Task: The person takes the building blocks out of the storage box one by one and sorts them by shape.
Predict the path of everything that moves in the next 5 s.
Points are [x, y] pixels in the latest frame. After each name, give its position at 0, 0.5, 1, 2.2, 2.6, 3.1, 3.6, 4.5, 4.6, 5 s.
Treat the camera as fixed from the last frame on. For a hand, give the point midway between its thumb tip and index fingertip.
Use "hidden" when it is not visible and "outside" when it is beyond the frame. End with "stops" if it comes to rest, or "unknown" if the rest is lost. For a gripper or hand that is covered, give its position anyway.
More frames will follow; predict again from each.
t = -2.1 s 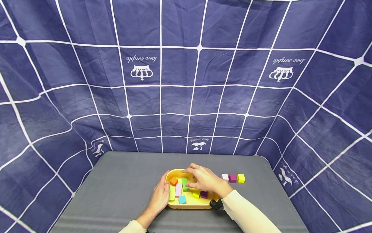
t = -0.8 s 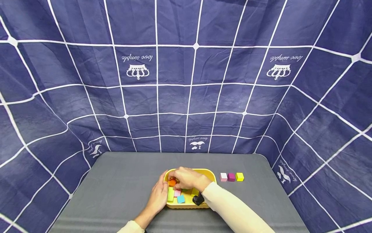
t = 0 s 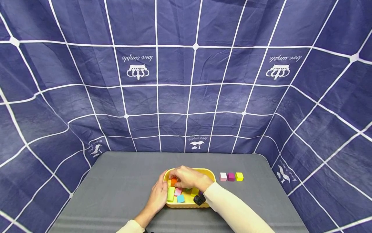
orange cube block: [174, 182] [174, 182] [175, 182] [187, 177] [192, 175] [198, 173] [207, 172] [216, 172] [217, 172] [222, 171]
right hand: [170, 185] [169, 185] [171, 185] [184, 180] [189, 178] [195, 176] [204, 174] [214, 174] [215, 174] [219, 174]

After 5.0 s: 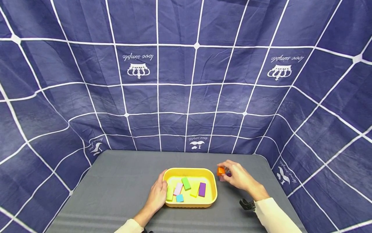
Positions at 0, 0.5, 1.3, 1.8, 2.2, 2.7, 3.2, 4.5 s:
orange cube block: [221, 172] [227, 171] [237, 171] [246, 173] [249, 175] stops
right hand: [219, 174] [225, 174] [237, 174] [245, 175] [248, 178] [246, 179] [240, 172] [189, 185]

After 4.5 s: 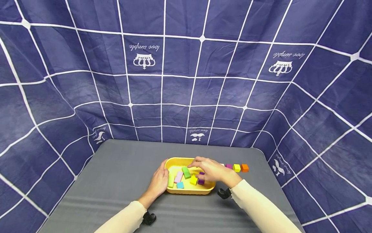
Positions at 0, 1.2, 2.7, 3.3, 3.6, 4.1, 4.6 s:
light blue cube block: [180, 185] [181, 185] [190, 175] [198, 173] [202, 173] [214, 167] [228, 165]
right hand: [190, 174] [178, 189] [187, 178] [194, 178] [197, 177] [212, 171] [226, 167]

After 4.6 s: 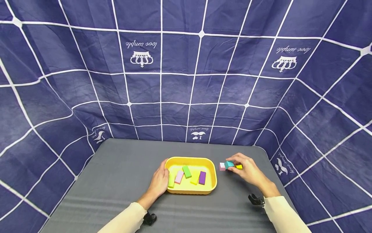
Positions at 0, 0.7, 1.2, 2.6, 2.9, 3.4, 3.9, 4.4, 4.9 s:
light blue cube block: [229, 165] [242, 161] [250, 162] [253, 165] stops
right hand: [227, 167] [240, 163] [249, 164] [252, 168] [253, 168] [246, 163] [228, 163] [204, 167] [183, 175]

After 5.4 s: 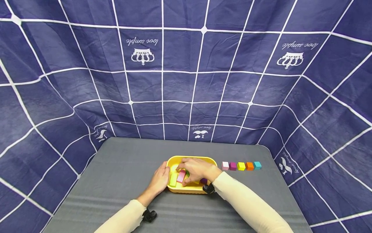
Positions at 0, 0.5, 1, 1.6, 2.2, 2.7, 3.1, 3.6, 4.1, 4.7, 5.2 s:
pink rectangular block: [181, 177] [181, 176] [181, 176] [186, 171] [199, 169] [208, 170] [215, 171] [220, 172] [224, 173] [227, 178] [227, 181]
right hand: [177, 181] [177, 181] [178, 181] [182, 174] [196, 172] [205, 172] [213, 173] [217, 174] [222, 174] [226, 180] [226, 184]

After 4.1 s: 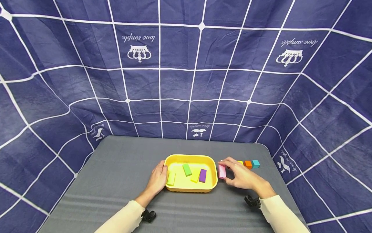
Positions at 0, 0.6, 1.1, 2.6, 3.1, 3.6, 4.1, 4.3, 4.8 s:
pink rectangular block: [222, 172] [225, 177] [225, 180] [225, 184] [225, 184] hidden hidden hidden hidden
right hand: [220, 173] [224, 179] [224, 182] [215, 173] [201, 171] [182, 178] [171, 185] [170, 186] [174, 186]

